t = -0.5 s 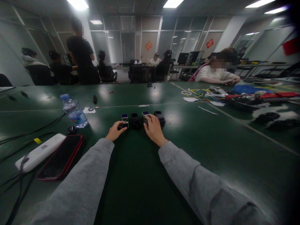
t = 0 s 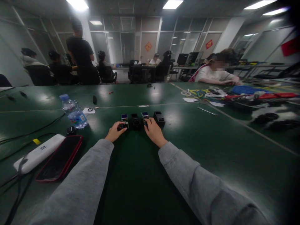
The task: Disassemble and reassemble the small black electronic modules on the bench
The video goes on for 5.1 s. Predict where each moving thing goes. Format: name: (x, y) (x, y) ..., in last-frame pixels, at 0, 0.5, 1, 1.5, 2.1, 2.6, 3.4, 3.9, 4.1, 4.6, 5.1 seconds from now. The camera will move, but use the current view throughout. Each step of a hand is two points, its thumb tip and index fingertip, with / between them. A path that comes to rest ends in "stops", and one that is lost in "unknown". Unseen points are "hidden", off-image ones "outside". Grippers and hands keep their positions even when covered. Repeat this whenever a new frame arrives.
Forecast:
left hand: (126, 129)/(125, 124) (126, 129)/(125, 123) (126, 129)/(125, 123) (127, 128)/(125, 123) (126, 128)/(125, 123) (126, 127)/(125, 123) (118, 128)/(118, 123) stops
right hand: (146, 126)/(145, 120) (156, 119)/(157, 112) (154, 121)/(156, 115) (139, 133)/(135, 124) (145, 126)/(145, 119) (156, 121)/(157, 115) (165, 121)/(162, 115) (164, 121)/(160, 118) (166, 120)/(161, 117) (160, 118)/(159, 113) (153, 125)/(152, 117)

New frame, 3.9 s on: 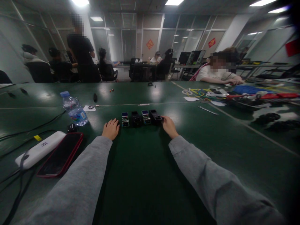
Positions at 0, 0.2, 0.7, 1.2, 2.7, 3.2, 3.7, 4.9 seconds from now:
black plastic module casing: (156, 117) (156, 117) (156, 117) (154, 116) (162, 118) hidden hidden hidden
right hand: (164, 120)/(160, 116) (166, 119)/(161, 116) (160, 117)/(159, 111) (153, 124)/(152, 115) (162, 121)/(166, 114) unknown

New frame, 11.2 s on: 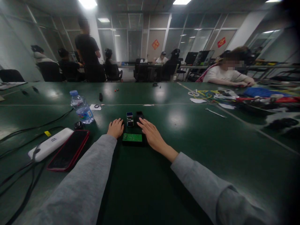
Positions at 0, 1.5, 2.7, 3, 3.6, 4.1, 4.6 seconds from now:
green circuit board module with small screen: (130, 119) (130, 119) (130, 119) (130, 119) (133, 118) (140, 120) (141, 120)
black plastic module casing: (140, 117) (147, 120) hidden hidden hidden hidden hidden
left hand: (123, 125)/(123, 120) (123, 125)/(123, 121) (123, 125)/(124, 121) (123, 125)/(123, 120) (124, 126)/(129, 118) (126, 126)/(130, 119) (126, 126)/(128, 118)
right hand: (145, 131)/(138, 123) (151, 123)/(152, 119) unknown

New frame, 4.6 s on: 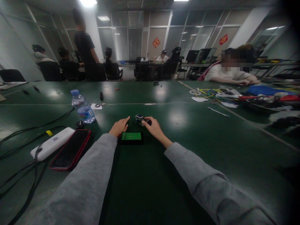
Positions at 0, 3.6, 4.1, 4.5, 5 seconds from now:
green circuit board module with small screen: (142, 119) hidden hidden hidden (155, 120)

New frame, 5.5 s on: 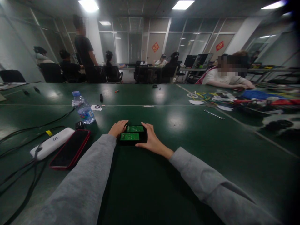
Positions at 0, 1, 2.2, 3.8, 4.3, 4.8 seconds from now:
green circuit board module with small screen: (135, 129) (168, 116) stops
black plastic module casing: (136, 132) (168, 119) stops
green circuit board module with small screen: (130, 136) (162, 117) (149, 120) hidden hidden hidden
black plastic module casing: (131, 141) (160, 120) (148, 123) hidden (139, 122) (138, 119)
left hand: (125, 126)/(128, 121) (127, 125)/(130, 121) (129, 125)/(130, 120) (129, 115)/(133, 114) (132, 116)/(139, 115) unknown
right hand: (136, 147)/(142, 122) (160, 120)/(170, 113) (151, 127)/(153, 117) unknown

